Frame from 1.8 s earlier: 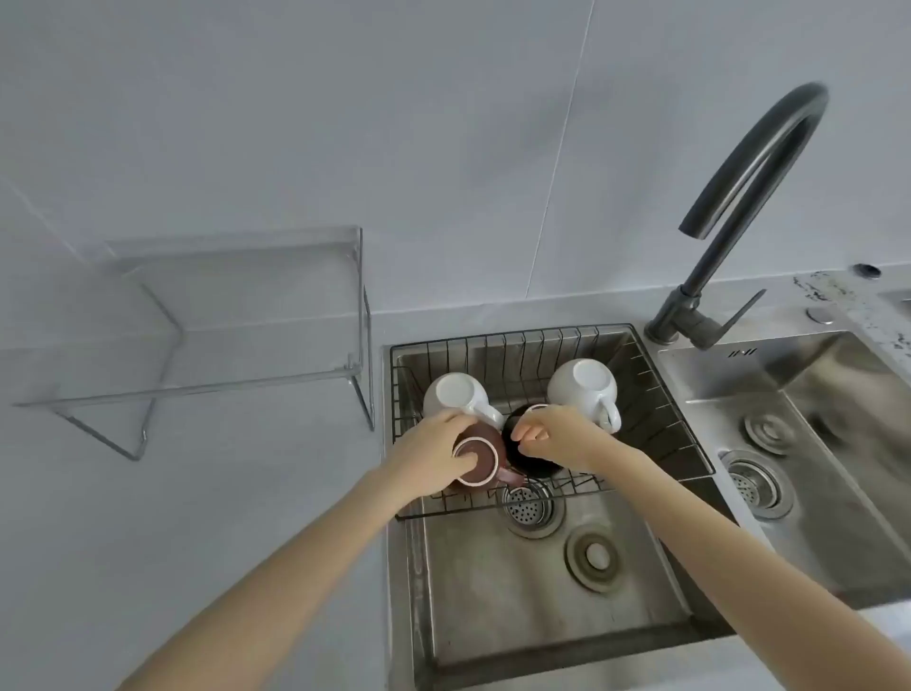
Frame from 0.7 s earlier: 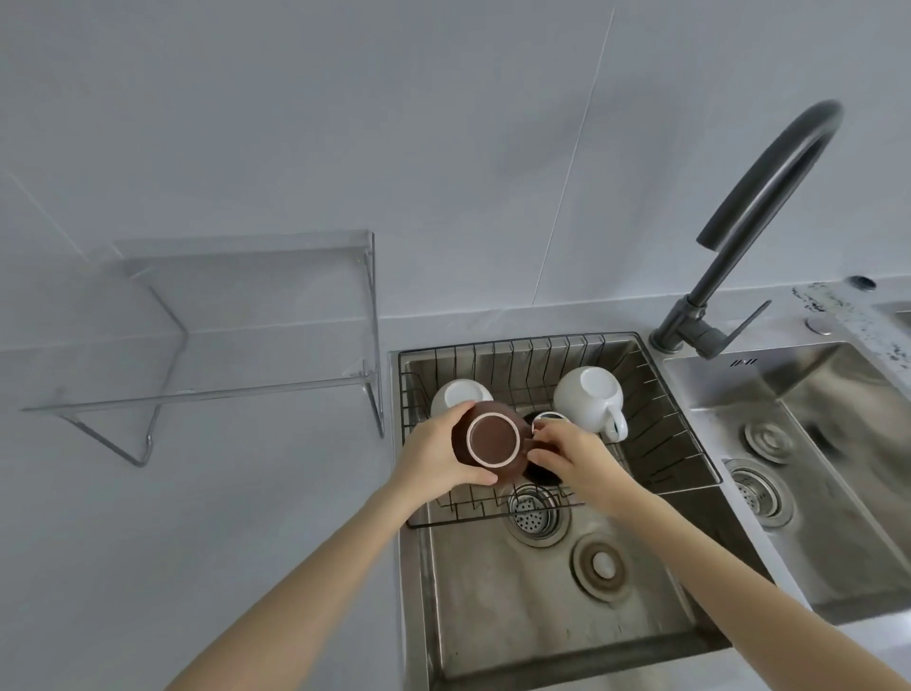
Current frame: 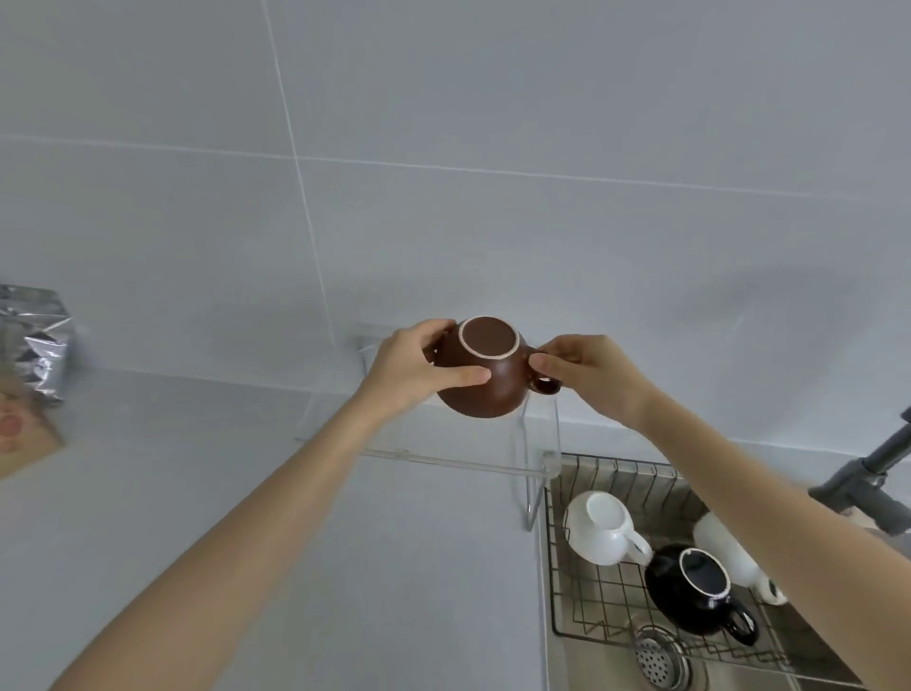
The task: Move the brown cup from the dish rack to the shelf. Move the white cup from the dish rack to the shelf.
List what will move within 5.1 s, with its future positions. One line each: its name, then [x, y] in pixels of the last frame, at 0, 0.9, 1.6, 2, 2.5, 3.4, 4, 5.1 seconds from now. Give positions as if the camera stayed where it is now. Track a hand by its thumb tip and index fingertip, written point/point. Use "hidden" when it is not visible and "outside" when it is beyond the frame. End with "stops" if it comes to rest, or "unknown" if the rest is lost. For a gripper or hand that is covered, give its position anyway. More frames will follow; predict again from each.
brown cup: [484, 368] [375, 352] stops
white cup: [601, 529] [601, 529] [601, 529] [601, 529] [596, 512] [615, 501] [510, 366] [346, 400]
left hand: [493, 379]/[481, 336] [366, 353]/[367, 320] [504, 389]/[499, 348] [648, 534]/[638, 486] [614, 553]/[611, 500] [629, 525]/[601, 459] [528, 402]/[502, 329] [347, 420]/[349, 370]
right hand: [529, 362]/[529, 372] [399, 340]/[401, 350] [534, 355]/[521, 364] [664, 498]/[652, 494] [656, 537]/[650, 525] [652, 518]/[649, 514] [554, 386]/[550, 381] [375, 408]/[375, 404]

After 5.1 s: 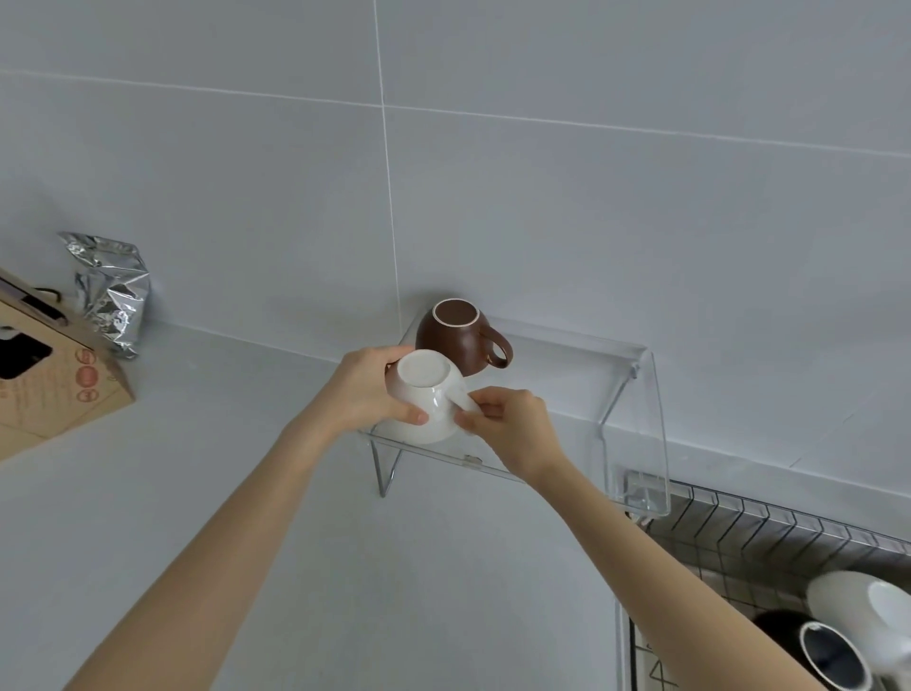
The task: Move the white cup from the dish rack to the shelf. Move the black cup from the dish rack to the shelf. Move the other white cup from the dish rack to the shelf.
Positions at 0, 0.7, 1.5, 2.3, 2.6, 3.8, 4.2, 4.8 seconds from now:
black cup: [811, 653] [811, 653] [824, 670] [833, 494] [695, 384] [587, 364] stops
white cup: [864, 615] [864, 615] [864, 615] [864, 615] [864, 615] [864, 615] [864, 615] [903, 614]
left hand: [427, 423]/[433, 364] [785, 568]/[777, 483] outside/[791, 605] [855, 557]/[810, 465] [716, 431]/[679, 361] [602, 392]/[569, 346] [752, 389]/[721, 314] [902, 643]/[888, 569]
right hand: [459, 412]/[457, 406] [801, 515]/[782, 493] outside [906, 516]/[904, 506] [756, 391]/[750, 383] [630, 358]/[624, 342] [810, 399]/[800, 378] outside

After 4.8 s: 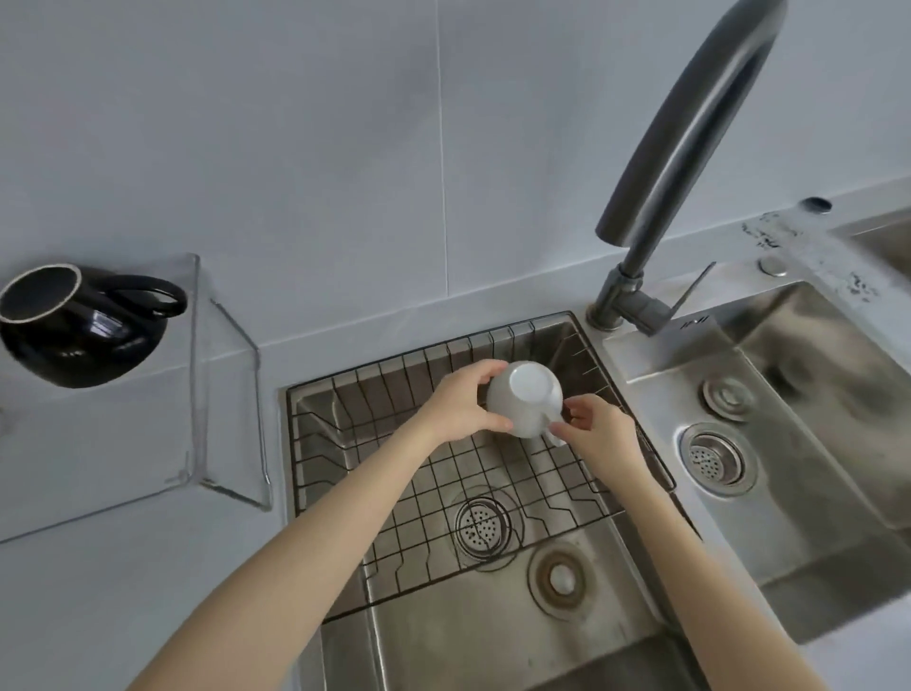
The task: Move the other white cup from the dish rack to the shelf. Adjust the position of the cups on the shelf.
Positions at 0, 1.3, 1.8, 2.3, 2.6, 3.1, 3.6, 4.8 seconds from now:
white cup: [524, 398] [314, 319] [83, 403] [92, 433] [97, 430] [94, 444] stops
left hand: [514, 429]/[508, 367] [313, 379]/[255, 284] [66, 457]/outside [83, 484]/[1, 428] [81, 488]/[3, 429] outside outside outside
right hand: [549, 425]/[562, 405] [369, 338]/[370, 332] [123, 409]/[105, 396] [137, 428]/[92, 421] [138, 427]/[122, 404] outside outside outside/[2, 341]

